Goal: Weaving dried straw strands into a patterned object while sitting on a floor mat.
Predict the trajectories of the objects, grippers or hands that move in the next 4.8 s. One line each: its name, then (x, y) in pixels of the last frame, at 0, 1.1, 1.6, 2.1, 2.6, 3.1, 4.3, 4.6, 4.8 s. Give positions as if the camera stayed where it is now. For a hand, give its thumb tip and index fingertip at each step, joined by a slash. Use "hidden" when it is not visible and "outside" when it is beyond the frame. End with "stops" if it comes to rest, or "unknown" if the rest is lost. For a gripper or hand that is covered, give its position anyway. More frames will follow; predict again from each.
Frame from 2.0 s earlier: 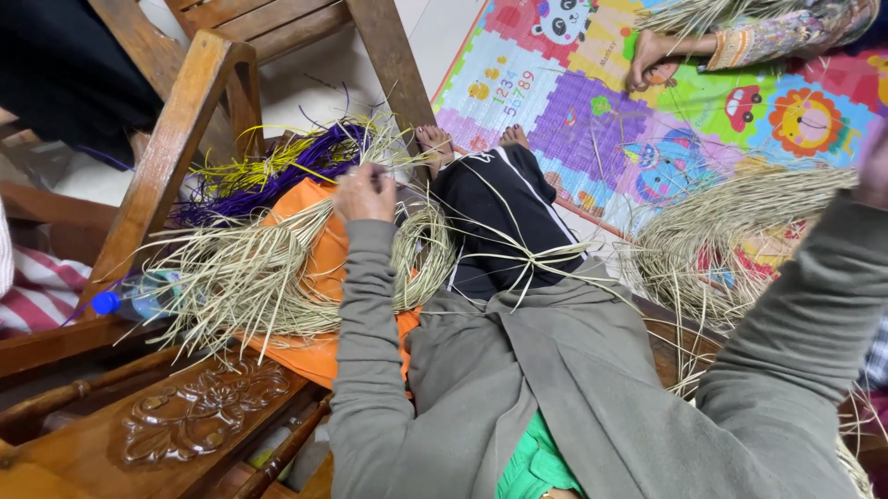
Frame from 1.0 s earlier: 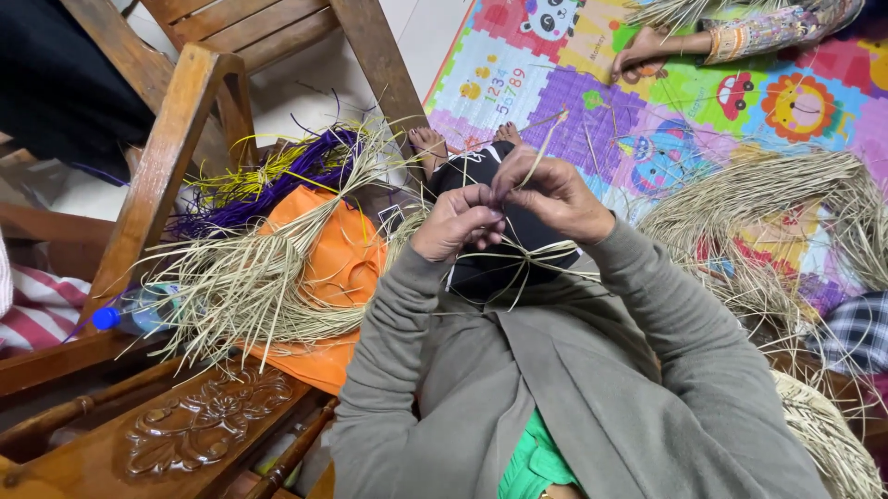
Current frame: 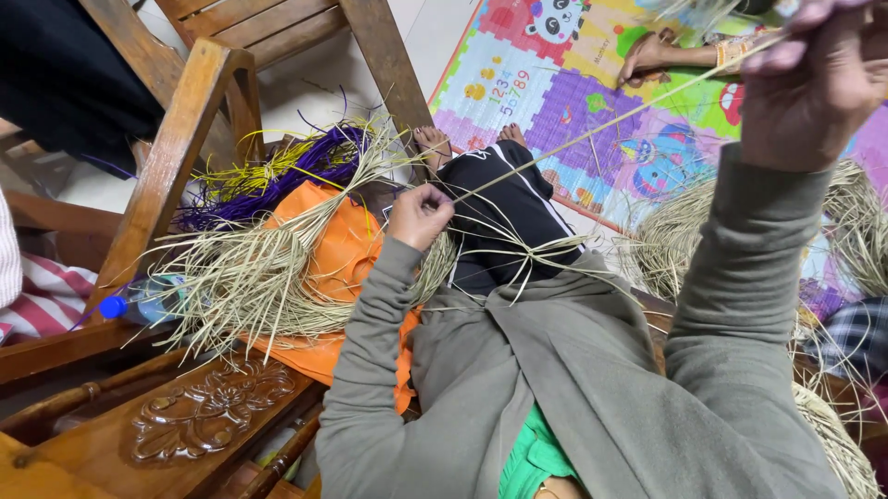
single straw strand: (604, 128) (469, 156) (475, 126) (466, 112) (458, 128) (508, 131) (536, 118) stops
left hand: (446, 209)/(446, 212) (454, 152)/(463, 158) (473, 125)/(472, 128) (420, 67)/(419, 77) (388, 62)/(393, 60) (515, 134)/(512, 127) (519, 153)/(524, 158) (514, 163)/(519, 167) (509, 169)/(515, 173)
right hand: (849, 17)/(851, 2) (480, 155)/(475, 152) (481, 129)/(477, 141) (508, 153)/(506, 150) (570, 165)/(569, 161) (508, 143)/(511, 140) (560, 76)/(563, 81) (570, 55)/(574, 56) (583, 35)/(586, 36)

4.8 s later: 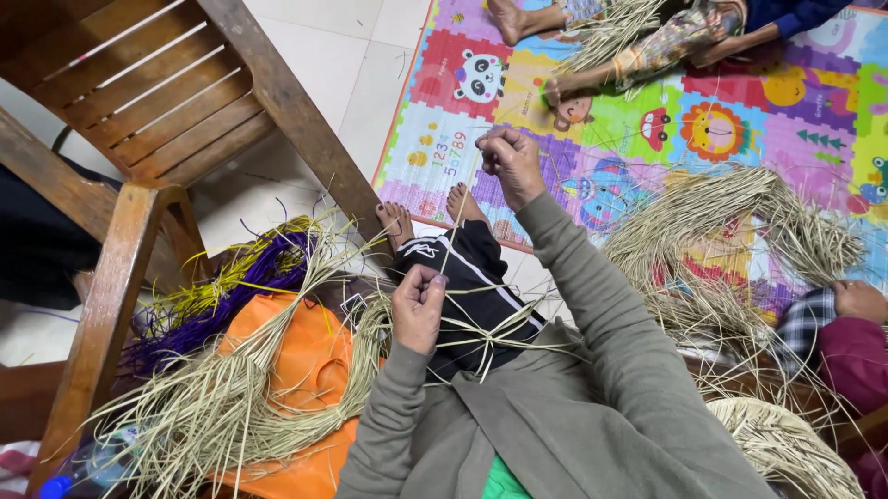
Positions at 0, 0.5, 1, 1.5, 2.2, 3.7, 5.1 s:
single straw strand: (458, 222) (480, 180) (514, 147) (454, 214) (464, 290) (492, 223) (563, 296)
left hand: (440, 281)/(447, 283) (433, 283)/(437, 287) (435, 281)/(438, 285) (422, 278)/(428, 280) (445, 262)/(449, 269) (463, 263)/(466, 269) (553, 252)/(560, 261)
right hand: (482, 144)/(485, 144) (532, 74)/(534, 77) (594, 19)/(596, 23) outside (453, 249)/(447, 249) (601, 87)/(597, 91) (576, 234)/(571, 229)

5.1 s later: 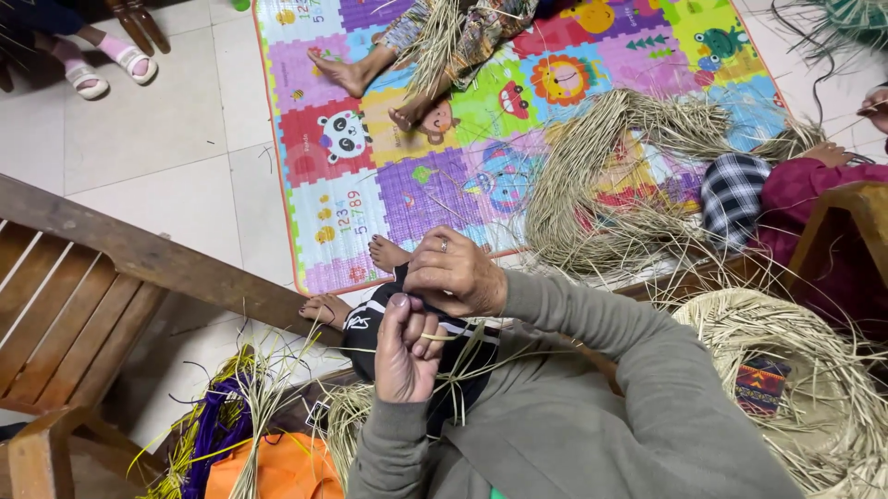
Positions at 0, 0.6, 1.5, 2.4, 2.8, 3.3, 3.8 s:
single straw strand: (427, 335) (409, 274) (404, 282) (410, 341) (312, 354) (300, 320) (267, 327)
left hand: (403, 300)/(412, 305) (407, 301)/(413, 306) (390, 306)/(397, 313) (365, 310)/(375, 316) (251, 331)/(264, 335) (262, 318)/(276, 313) (287, 333)/(293, 322)
right hand: (403, 278)/(400, 275) (415, 229)/(411, 227) (464, 198)/(461, 197) (522, 192)/(515, 192) (517, 196)/(517, 193) (324, 324)/(316, 324) (263, 335)/(258, 324)

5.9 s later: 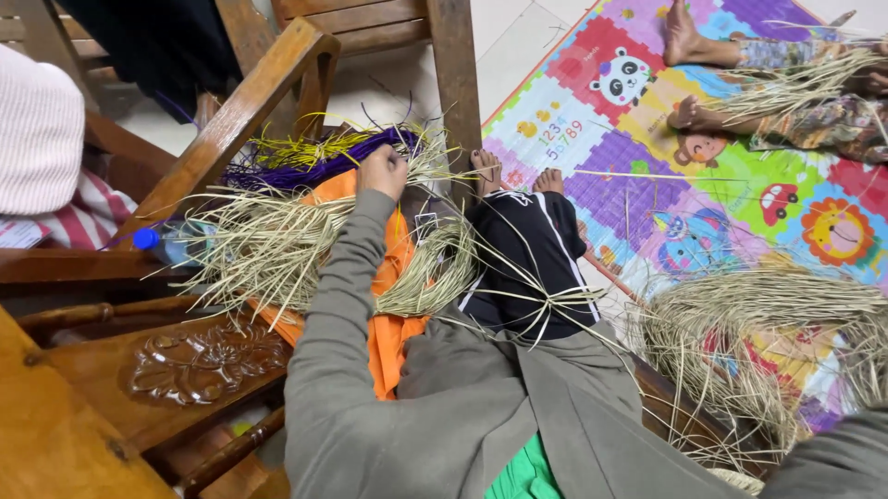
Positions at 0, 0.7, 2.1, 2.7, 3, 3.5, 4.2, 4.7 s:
star-shaped woven straw piece: (548, 301) (548, 301) (525, 239) (517, 242) (520, 243) (529, 243) (533, 245) (549, 245)
single straw strand: (652, 176) (495, 195) hidden hidden hidden hidden hidden hidden
left hand: (403, 166)/(401, 166) (489, 199)/(491, 214) (501, 239)/(504, 222) (455, 201)/(458, 194) (504, 236)/(501, 235) (514, 235)/(515, 234) (512, 237)/(515, 235) (491, 257)/(489, 253)
right hand: (846, 172)/(864, 149) (497, 199)/(498, 181) (525, 244)/(524, 239) (511, 238)/(514, 242) (515, 238)/(516, 241) (529, 236)/(531, 224) (525, 236)/(531, 221) (537, 237)/(539, 228)

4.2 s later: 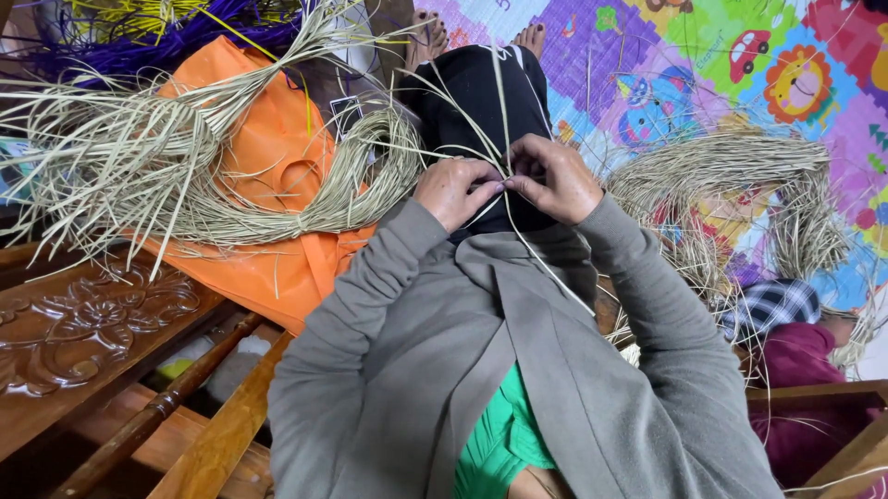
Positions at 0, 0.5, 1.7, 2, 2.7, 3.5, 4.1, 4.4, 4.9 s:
star-shaped woven straw piece: (505, 180) (514, 181) (523, 165) (524, 165) (524, 163) (511, 166) (487, 174) stops
left hand: (491, 190)/(493, 185) (461, 210)/(459, 204) (392, 219)/(385, 222) (389, 226)/(385, 227) (448, 208)/(443, 223) (420, 219)/(415, 229) (475, 185)/(472, 184) (475, 183)/(475, 181) (482, 185)/(480, 179)
right hand: (505, 185)/(513, 166) (519, 185)/(522, 174) (532, 168)/(531, 158) (527, 165)/(528, 156) (530, 161)/(529, 156) (516, 167)/(513, 159) (494, 174)/(498, 164) (497, 173)/(503, 165) (505, 184)/(502, 164)

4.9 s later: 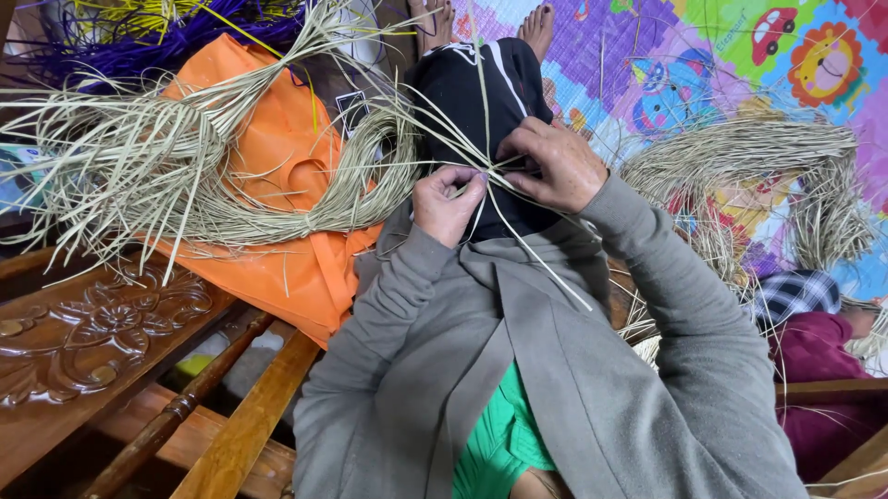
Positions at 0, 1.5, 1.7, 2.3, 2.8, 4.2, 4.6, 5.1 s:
star-shaped woven straw piece: (488, 171) (488, 170) (482, 167) (488, 168) (491, 166) (482, 181) (491, 182) (511, 184)
left hand: (484, 181)/(481, 175) (489, 188)/(485, 184) (484, 181)/(481, 180) (483, 166)/(483, 165) (484, 164)/(481, 165) (482, 175)/(472, 183) (490, 179)/(481, 184) (502, 197)/(499, 198)
right hand: (507, 179)/(503, 159) (489, 171)/(487, 167) (490, 167)/(490, 143) (505, 195)/(513, 193) (531, 197)/(538, 191) (643, 276)/(658, 283) (675, 251)/(689, 260) (545, 197)/(547, 169)

